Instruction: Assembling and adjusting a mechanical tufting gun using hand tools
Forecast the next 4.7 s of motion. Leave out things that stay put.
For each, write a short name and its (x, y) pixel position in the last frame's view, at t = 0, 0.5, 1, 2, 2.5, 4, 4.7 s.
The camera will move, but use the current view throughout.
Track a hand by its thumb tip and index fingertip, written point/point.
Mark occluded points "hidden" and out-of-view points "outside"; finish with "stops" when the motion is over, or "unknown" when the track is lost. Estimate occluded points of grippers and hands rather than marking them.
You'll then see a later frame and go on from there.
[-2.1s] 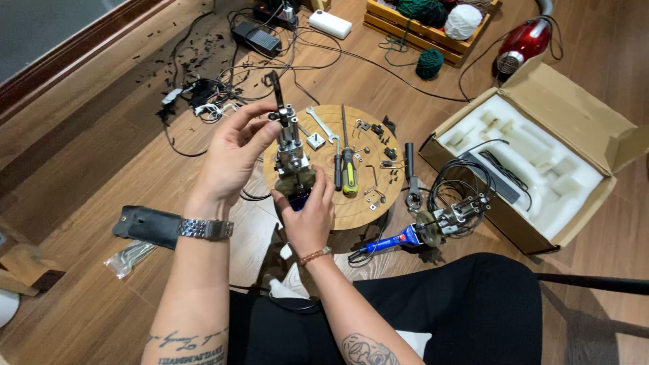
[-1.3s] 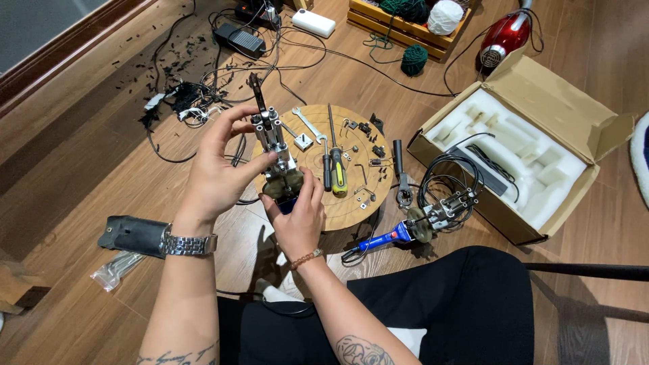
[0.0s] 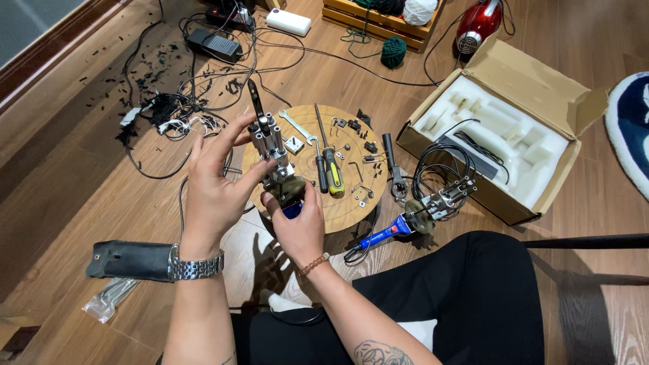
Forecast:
left hand: (277, 161)/(255, 112) (270, 162)/(246, 112) (265, 163)/(244, 114) (241, 148)/(241, 111) (243, 149)/(241, 112) (247, 148)/(243, 111) (248, 148)/(243, 111)
right hand: (263, 196)/(297, 180) (257, 197)/(294, 179) (257, 197)/(292, 177) (258, 208)/(291, 168) (253, 205)/(296, 173) (260, 211)/(295, 171) (252, 205)/(295, 173)

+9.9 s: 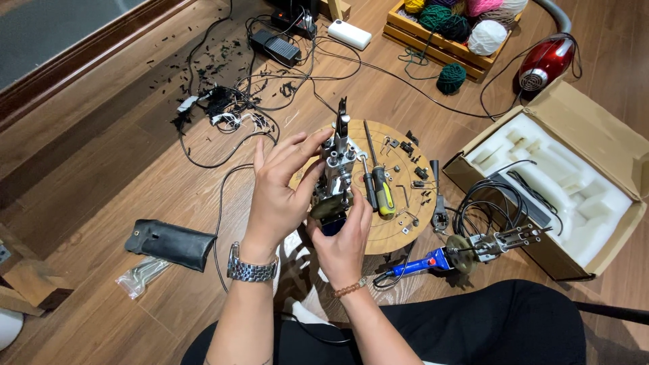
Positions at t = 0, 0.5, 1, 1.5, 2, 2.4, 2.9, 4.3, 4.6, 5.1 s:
tufting gun with blue handle: (338, 177) (338, 177) (338, 179) (338, 177) (337, 176) (338, 177) (336, 176) (330, 171) (329, 173) (322, 172)
square metal block with rod: hidden hidden hidden hidden hidden hidden hidden (352, 149) (352, 149) (365, 148)
left hand: (325, 161)/(330, 127) (324, 162)/(330, 126) (325, 163)/(331, 128) (326, 162)/(331, 128) (325, 163)/(331, 128) (326, 164)/(332, 128) (326, 160)/(330, 123) (342, 161)/(329, 120) (344, 167)/(327, 122) (340, 171)/(319, 126)
right hand: (311, 223)/(351, 186) (312, 223)/(354, 184) (307, 211)/(352, 199) (311, 221)/(354, 194) (306, 219)/(362, 192) (312, 212)/(355, 202) (327, 250)/(348, 222) (301, 242)/(307, 235) (365, 173)/(365, 179) (348, 159)/(347, 163)

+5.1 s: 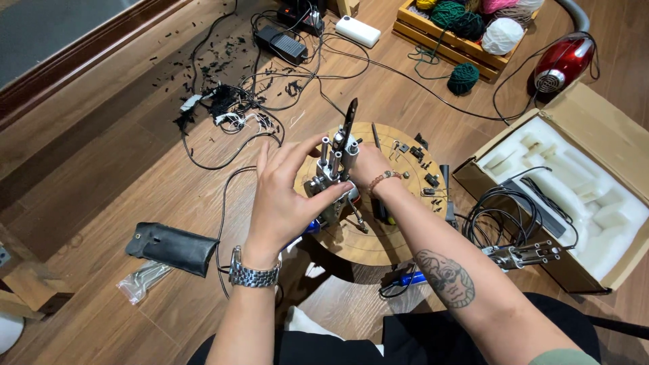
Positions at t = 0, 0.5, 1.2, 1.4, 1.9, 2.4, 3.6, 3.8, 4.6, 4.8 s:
square metal block with rod: (377, 161) (389, 159) (398, 178) (382, 163) (374, 159) (367, 156) (358, 168) (358, 168) hidden hidden
left hand: (350, 187)/(328, 138) (355, 183)/(328, 136) (349, 180)/(331, 146) (351, 182)/(329, 145) (345, 185)/(327, 148) (347, 186)/(326, 152) (340, 183)/(326, 154) (339, 183)/(326, 159) (339, 184)/(325, 154) (353, 179)/(335, 135)
right hand: (355, 165)/(354, 169) (380, 168)/(398, 153) (386, 186)/(405, 172) (371, 172)/(386, 156) (354, 171)/(366, 169) (352, 162)/(362, 153) (350, 257)/(356, 243) (356, 255)/(352, 240) (362, 157)/(357, 143) (363, 157)/(356, 142)

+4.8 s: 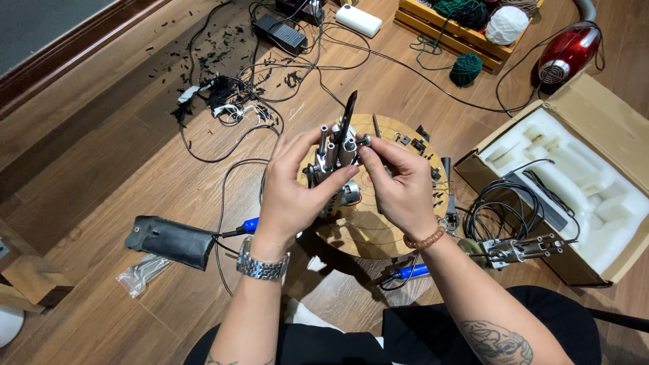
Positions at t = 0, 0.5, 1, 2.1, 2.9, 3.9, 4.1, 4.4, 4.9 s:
small metal spacer: (401, 174) (401, 174) (401, 174) (401, 174) (401, 174) (401, 174) (401, 174) (401, 174) (390, 166)
left hand: (353, 171)/(335, 126) (357, 167)/(346, 135) (355, 163)/(342, 132) (353, 162)/(343, 130) (346, 166)/(339, 126) (353, 198)/(353, 152) (362, 195)/(356, 174) (356, 190)/(351, 171) (355, 189)/(353, 145)
right hand: (364, 149)/(357, 133) (367, 147)/(360, 130) (366, 149)/(355, 132) (357, 158)/(360, 115) (361, 159)/(351, 138) (351, 153)/(351, 127) (359, 161)/(353, 135) (414, 142)/(409, 131) (400, 174)/(399, 171)

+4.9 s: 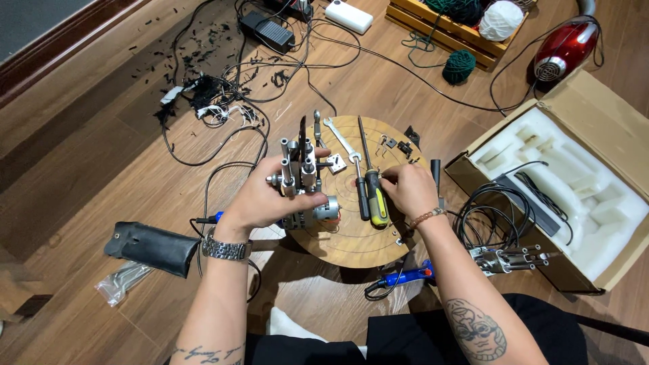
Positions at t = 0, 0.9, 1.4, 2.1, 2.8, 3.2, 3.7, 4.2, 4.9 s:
small metal spacer: (371, 175) (330, 160) (323, 163) (313, 164) hidden hidden hidden hidden hidden
small torsion spring: hidden hidden hidden hidden hidden (388, 152) (357, 150) (335, 151) (330, 147)
left hand: (324, 204)/(323, 156) (328, 202)/(326, 172) (325, 198)/(314, 189) (321, 203)/(309, 194) (324, 205)/(324, 172) (324, 204)/(325, 171) (324, 205)/(324, 170) (321, 208)/(313, 181) (320, 196)/(318, 150)
right hand: (383, 181)/(383, 177) (336, 166)/(337, 154) (325, 172)/(325, 157) (317, 169)/(310, 156) (395, 174)/(388, 164) (388, 162)/(390, 152) (355, 161)/(361, 140) (334, 161)/(337, 141) (331, 157)/(336, 133)

